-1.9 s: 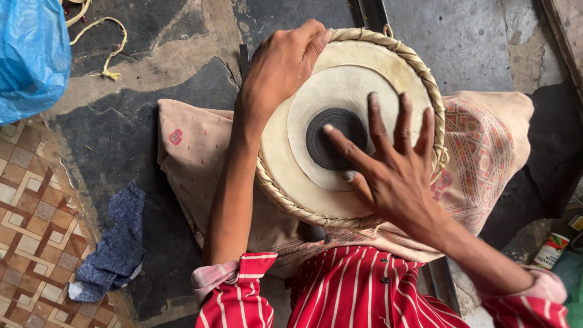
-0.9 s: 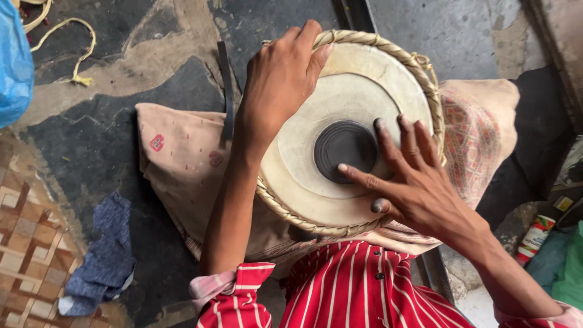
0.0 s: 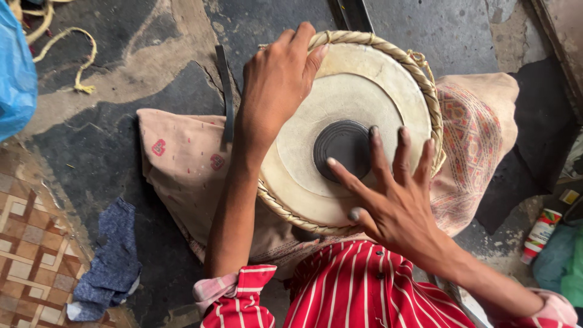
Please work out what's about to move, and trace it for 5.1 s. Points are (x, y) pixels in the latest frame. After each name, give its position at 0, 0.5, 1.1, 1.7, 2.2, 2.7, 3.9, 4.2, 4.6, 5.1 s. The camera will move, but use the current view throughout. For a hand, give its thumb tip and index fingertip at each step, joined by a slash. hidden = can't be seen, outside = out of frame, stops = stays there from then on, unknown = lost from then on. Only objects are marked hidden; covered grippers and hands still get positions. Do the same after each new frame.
thin flexible metal scraper blade: (227, 94) (227, 94) (220, 78) (220, 172) (360, 218) (384, 216) (384, 195) (384, 190) (377, 190) (344, 148)
left hand: (326, 47)/(308, 39) (311, 47)/(295, 42) (219, 78)/(215, 86) (254, 205)/(266, 192) (351, 236)/(332, 223) (364, 235)/(344, 234) (364, 227)/(373, 210) (340, 209)/(343, 201) (323, 225)/(335, 198) (299, 211)/(295, 180)
right hand: (347, 207)/(334, 165) (390, 162)/(377, 129) (413, 138)/(425, 119) (393, 221)/(373, 148) (365, 227)/(352, 198) (384, 235)/(374, 217) (422, 200)/(427, 195) (562, 191)/(545, 191) (557, 180)/(542, 153) (412, 156)/(411, 139)

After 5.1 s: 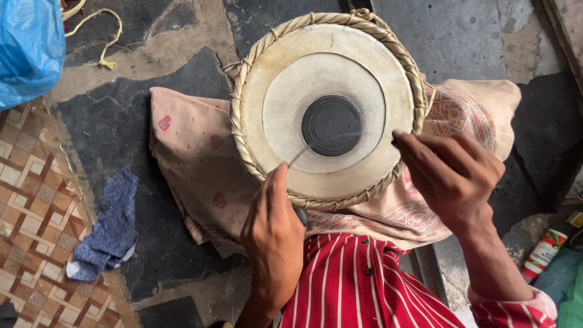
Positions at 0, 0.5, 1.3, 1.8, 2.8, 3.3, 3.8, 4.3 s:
thin flexible metal scraper blade: (335, 137) (339, 113) (346, 121) (341, 117) (341, 118) (440, 118) (451, 119) (442, 116)
left hand: (286, 192)/(283, 160) (305, 175)/(300, 146) (313, 174)/(310, 148) (302, 167)/(303, 143) (296, 156)/(299, 135) (345, 186)/(349, 160) (380, 194)/(379, 180) (387, 205)/(386, 188)
right hand: (402, 149)/(399, 131) (395, 125)/(396, 111) (403, 135)/(402, 122) (395, 133)/(395, 120) (393, 141)/(395, 127) (448, 152)/(507, 136) (386, 175)/(402, 141) (432, 135)/(510, 123)

